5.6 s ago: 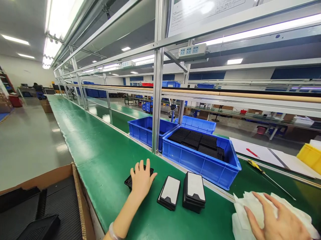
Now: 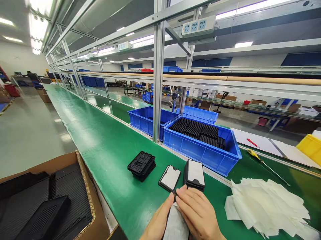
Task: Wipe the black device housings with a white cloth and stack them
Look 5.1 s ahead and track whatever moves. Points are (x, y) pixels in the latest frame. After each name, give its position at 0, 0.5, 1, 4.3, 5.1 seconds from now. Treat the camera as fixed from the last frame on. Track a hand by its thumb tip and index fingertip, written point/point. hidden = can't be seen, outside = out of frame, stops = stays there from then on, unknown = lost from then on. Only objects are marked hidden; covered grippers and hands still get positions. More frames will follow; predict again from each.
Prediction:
black device housing: (176, 220) (143, 177) (140, 162) hidden hidden
black device housing: hidden hidden hidden (167, 179) (164, 212)
white cover sheet: hidden hidden hidden (167, 179) (166, 214)
left hand: (172, 194)/(181, 191) (138, 162)/(143, 156) (151, 157)/(145, 146) (162, 163)/(158, 152) (162, 191)/(173, 190)

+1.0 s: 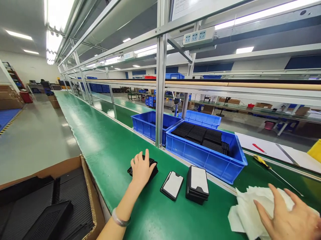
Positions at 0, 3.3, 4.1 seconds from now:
black device housing: hidden (169, 185) (167, 221)
white cover sheet: hidden (169, 185) (169, 223)
left hand: (154, 162)/(148, 151) (165, 169)/(160, 157) (165, 198)/(176, 198)
right hand: (256, 200)/(267, 187) (236, 203)/(240, 187) (174, 204)/(169, 200)

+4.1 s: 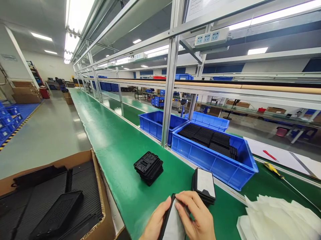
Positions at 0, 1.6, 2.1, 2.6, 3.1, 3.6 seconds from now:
black device housing: (173, 220) (142, 174) (148, 164) stops
stack of white-covered black housings: (204, 185) (204, 185) (204, 185) (193, 185) (184, 186) (180, 184)
left hand: (171, 197)/(182, 198) (137, 160)/(142, 152) (161, 158)/(156, 146) (188, 177)/(185, 175) (132, 150)/(136, 148) (148, 154)/(157, 161)

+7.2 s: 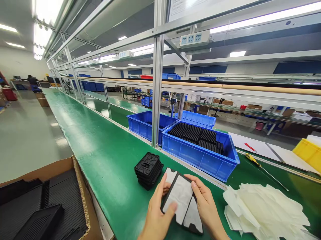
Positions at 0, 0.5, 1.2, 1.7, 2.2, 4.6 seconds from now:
black device housing: (178, 198) (179, 224) (179, 224) (165, 192) (149, 155) hidden
black device housing: (193, 217) hidden hidden (193, 211) (193, 211) (149, 158)
white cover sheet: (178, 198) (179, 226) (179, 228) (174, 216) (253, 199) hidden
left hand: (176, 201)/(166, 175) (172, 204)/(182, 196) (173, 199)/(183, 201) (159, 181)/(169, 178) (151, 158)/(148, 145) (149, 159)/(143, 145)
right hand: (191, 181)/(184, 176) (186, 198)/(181, 197) (188, 204)/(186, 209) (187, 215)/(182, 205) (258, 197)/(264, 183) (245, 191)/(250, 178)

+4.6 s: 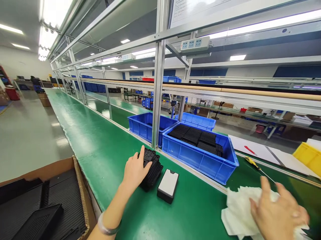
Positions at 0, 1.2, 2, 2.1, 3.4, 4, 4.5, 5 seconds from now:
black device housing: (169, 183) (181, 216) (172, 227) (171, 226) (138, 156) (144, 159) stops
black device housing: hidden (168, 184) (168, 184) (168, 184) (168, 184) (167, 185) (173, 226) (174, 227)
white cover sheet: (169, 182) hidden (172, 231) (171, 227) (250, 202) hidden hidden hidden
white cover sheet: hidden (168, 183) (168, 183) (168, 183) (168, 183) (168, 184) (173, 227) (174, 228)
left hand: (149, 160)/(142, 146) (188, 229)/(174, 193) (172, 227)/(174, 217) (166, 205)/(178, 220) (142, 157)/(141, 147) (161, 188)/(159, 174) (168, 210)/(180, 216) (171, 219)/(177, 214)
right hand: (244, 194)/(248, 180) (183, 195)/(180, 212) (178, 216)/(178, 224) (181, 212)/(179, 218) (255, 195)/(259, 182) (168, 201)/(171, 171) (179, 210)/(178, 200) (184, 213)/(182, 218)

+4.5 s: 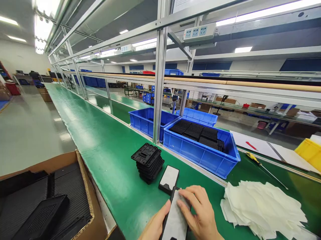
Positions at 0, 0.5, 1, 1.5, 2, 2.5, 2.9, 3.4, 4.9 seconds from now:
stack of white-covered black housings: (169, 180) (169, 180) (169, 180) (169, 180) (169, 180) (167, 189) (169, 184) stops
black device housing: (175, 217) (176, 218) (171, 211) (146, 175) (150, 150) (145, 152) (145, 152) (145, 152) hidden
black device housing: (169, 178) (169, 178) (169, 178) (169, 178) (169, 178) (168, 186) (175, 215) (173, 217) (149, 148)
white cover sheet: (169, 177) (169, 177) (169, 177) (169, 177) (169, 177) (168, 186) (175, 218) (173, 219) hidden
left hand: (169, 202)/(181, 208) (173, 211)/(178, 206) (166, 196)/(180, 205) (137, 168)/(150, 163) (156, 149)/(149, 137) (154, 183)/(156, 177) (168, 206)/(174, 202) (170, 198)/(180, 206) (154, 143)/(148, 134)
right hand: (180, 202)/(180, 193) (185, 206)/(184, 210) (184, 206)/(182, 201) unknown

